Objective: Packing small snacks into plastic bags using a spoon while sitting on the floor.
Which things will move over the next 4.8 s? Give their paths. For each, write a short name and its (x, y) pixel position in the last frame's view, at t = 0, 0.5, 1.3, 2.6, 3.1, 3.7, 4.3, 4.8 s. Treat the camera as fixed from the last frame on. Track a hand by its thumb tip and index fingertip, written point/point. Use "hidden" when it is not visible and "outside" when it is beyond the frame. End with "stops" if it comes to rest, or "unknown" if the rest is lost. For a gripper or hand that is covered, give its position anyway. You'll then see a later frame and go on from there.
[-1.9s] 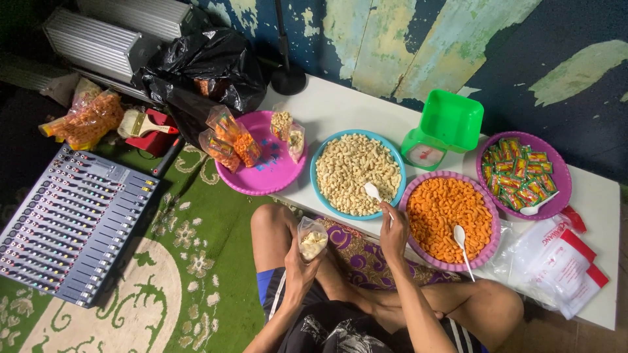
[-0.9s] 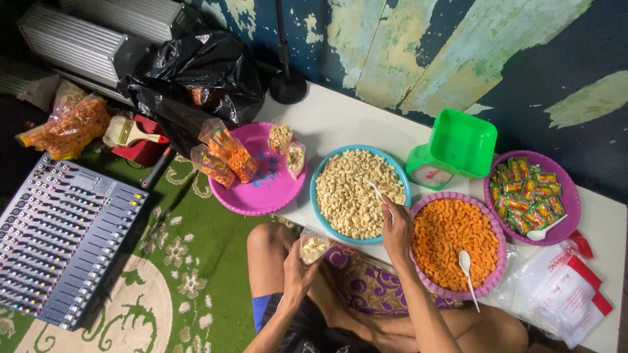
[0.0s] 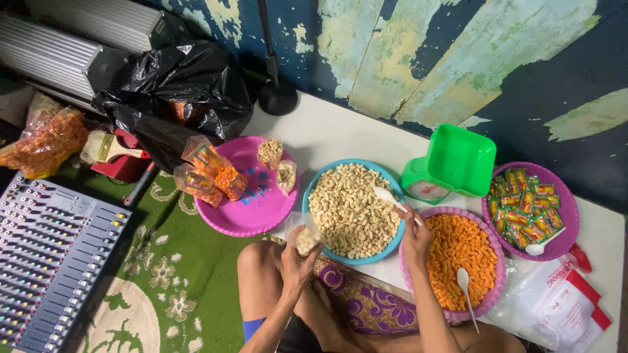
small clear plastic bag of pale snacks: (304, 236) (312, 231) (307, 257) (337, 293) (416, 304) (411, 319) (385, 310) (315, 284)
white plastic spoon: (392, 200) (387, 190) (378, 215) (384, 253) stops
left hand: (321, 246)/(304, 227) (330, 242)/(310, 222) (322, 266)/(304, 246) (353, 308)/(337, 281) (426, 321)/(416, 295) (422, 336)/(411, 306) (398, 324)/(387, 295) (333, 294)/(315, 275)
right hand: (409, 213)/(403, 205) (407, 200)/(398, 194) (394, 228)/(389, 220) (422, 303)/(421, 296) (445, 312)/(434, 307) (449, 334)/(436, 333) (433, 333)/(412, 323) (393, 277)/(402, 273)

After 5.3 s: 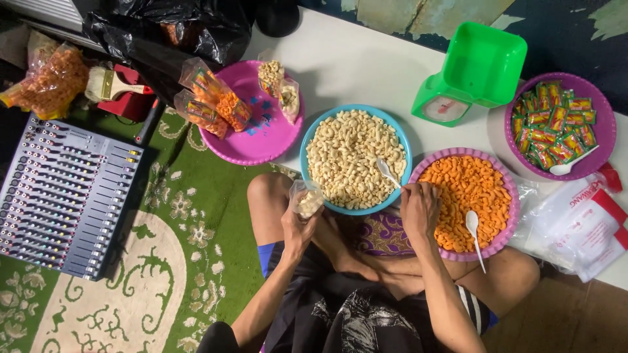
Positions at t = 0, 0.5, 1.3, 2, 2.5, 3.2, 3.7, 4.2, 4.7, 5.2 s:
small clear plastic bag of pale snacks: (307, 200) (322, 194) (322, 199) (306, 177) (295, 177) (291, 188) (273, 187) (267, 191) (280, 192) (282, 190)
white plastic spoon: (391, 176) (392, 172) (392, 172) (380, 180) (406, 186) (381, 182) (353, 169) (335, 163) (373, 179) (330, 141)
left hand: (324, 207)/(306, 192) (337, 205)/(319, 186) (337, 211)/(319, 189) (323, 188)/(303, 169) (315, 185)/(292, 172) (313, 192)/(295, 184) (294, 199)/(276, 192) (288, 197)/(271, 197) (300, 202)/(278, 188) (302, 194)/(281, 186)
right hand: (403, 189)/(406, 192) (402, 186)/(405, 185) (401, 182)/(403, 180) (387, 188)/(385, 183) (418, 191)/(418, 188) (392, 201)/(387, 190) (363, 187)/(356, 179) (346, 178)/(339, 173) (384, 196)/(375, 190) (338, 156)/(332, 150)

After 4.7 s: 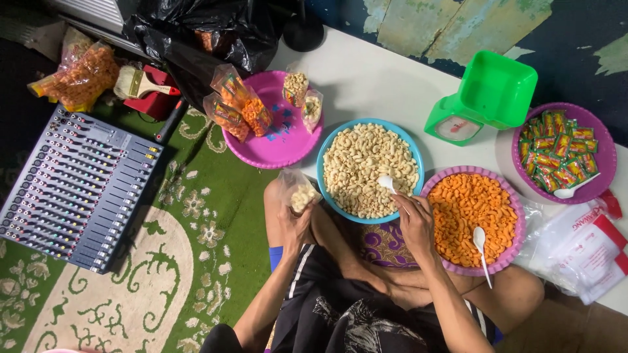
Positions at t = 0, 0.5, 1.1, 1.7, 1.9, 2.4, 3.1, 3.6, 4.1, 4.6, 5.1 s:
small clear plastic bag of pale snacks: (299, 193) (302, 191) (305, 190) (323, 205) (331, 209) (342, 212) (343, 211) (341, 210) (340, 211) (367, 222) (374, 231)
white plastic spoon: (390, 186) (350, 148) (387, 183) (400, 197) (416, 197) (418, 202) (406, 198) (401, 195) (398, 196) (423, 217) (405, 237)
left hand: (318, 204)/(297, 189) (321, 196)/(301, 187) (332, 201)/(310, 185) (342, 216)/(324, 200) (349, 221)/(331, 204) (358, 225)/(342, 205) (359, 226)/(344, 203) (359, 223)/(342, 199) (357, 227)/(341, 204) (375, 241)/(362, 216) (388, 252)/(373, 223)
right hand: (400, 203)/(392, 197) (357, 163)/(352, 156) (397, 203)/(391, 196) (409, 216)/(405, 207) (423, 215)/(420, 205) (430, 213)/(424, 208) (425, 210)/(418, 203) (412, 201)/(405, 197) (417, 206)/(410, 201) (455, 226)/(444, 221) (422, 259)/(411, 250)

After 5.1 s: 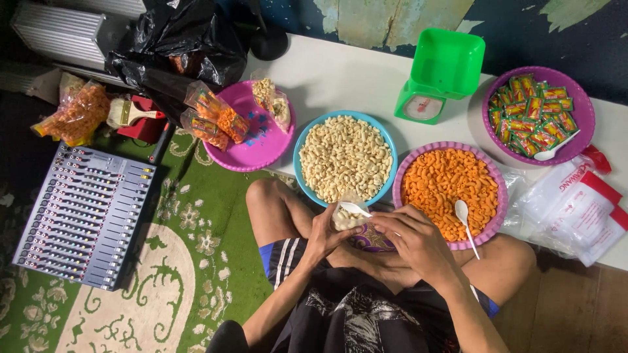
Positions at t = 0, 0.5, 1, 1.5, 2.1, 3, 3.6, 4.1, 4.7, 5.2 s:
small clear plastic bag of pale snacks: (347, 215) (333, 214) (307, 200) (315, 193) (317, 192) (317, 190) (319, 189) (319, 187) (305, 173) (304, 181)
white plastic spoon: (361, 211) (371, 200) (391, 170) (381, 171) (381, 173) (378, 169) (371, 171) (373, 168) (365, 162) (362, 166)
left hand: (362, 233)/(346, 208) (349, 231)/(334, 208) (324, 210)/(306, 194) (329, 202)/(313, 186) (332, 203)/(316, 186) (333, 202)/(316, 185) (331, 200)/(317, 184) (330, 199)/(317, 184) (316, 184)/(301, 169) (318, 191)/(302, 177)
right hand: (380, 230)/(367, 222) (394, 217)/(384, 208) (403, 179)/(397, 174) (394, 179)/(386, 176) (398, 181)/(392, 178) (391, 174)/(383, 171) (392, 177)/(385, 173) (391, 174)/(384, 171) (379, 169)/(370, 167) (375, 168)/(369, 167)

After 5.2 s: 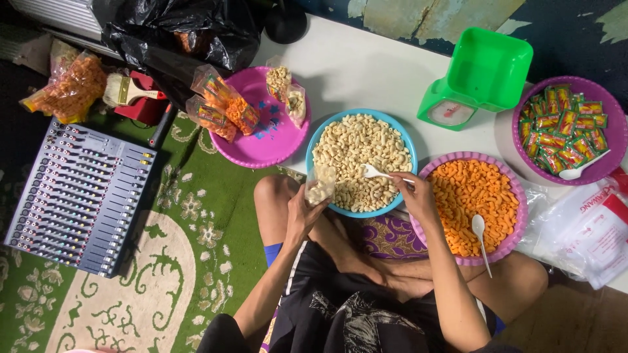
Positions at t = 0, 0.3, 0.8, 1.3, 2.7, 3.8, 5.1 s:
small clear plastic bag of pale snacks: (319, 187) (322, 191) (322, 196) (313, 190) (311, 185) (369, 210) (302, 194)
white plastic spoon: (381, 175) (383, 176) (378, 167) (365, 167) (361, 169) (398, 220) (399, 197)
left hand: (333, 200)/(317, 182) (334, 206)/(319, 188) (337, 206)/(322, 188) (330, 204)/(314, 184) (325, 195)/(310, 178) (368, 230)/(363, 201) (324, 202)/(307, 190)
right hand: (395, 178)/(388, 176) (404, 181)/(397, 177) (391, 170)/(384, 167) (381, 166)/(374, 167) (380, 168)/(373, 167) (412, 230)/(403, 226) (411, 203)/(405, 200)

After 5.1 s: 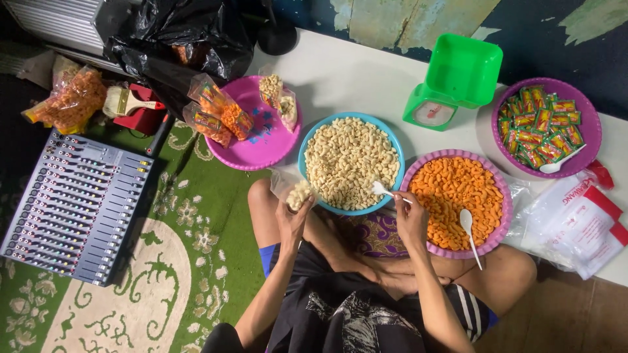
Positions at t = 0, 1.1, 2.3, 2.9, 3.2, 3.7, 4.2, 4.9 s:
small clear plastic bag of pale snacks: (293, 191) (330, 201) (343, 209) (343, 210) (339, 209) (303, 181) (294, 170) (307, 182)
white plastic spoon: (388, 192) (380, 186) (356, 213) (355, 213) (351, 212) (395, 177) (382, 176) (385, 180)
left hand: (315, 198)/(299, 187) (342, 219)/(326, 199) (356, 228)/(343, 203) (357, 230)/(342, 208) (355, 228)/(340, 209) (321, 192)/(305, 178) (312, 176)/(294, 168) (322, 190)/(306, 175)
right hand: (399, 197)/(394, 196) (397, 192)/(390, 188) (374, 225)/(360, 221) (370, 224)/(359, 220) (369, 223)/(357, 220) (409, 184)/(405, 181) (398, 181)/(393, 177) (406, 186)/(400, 183)

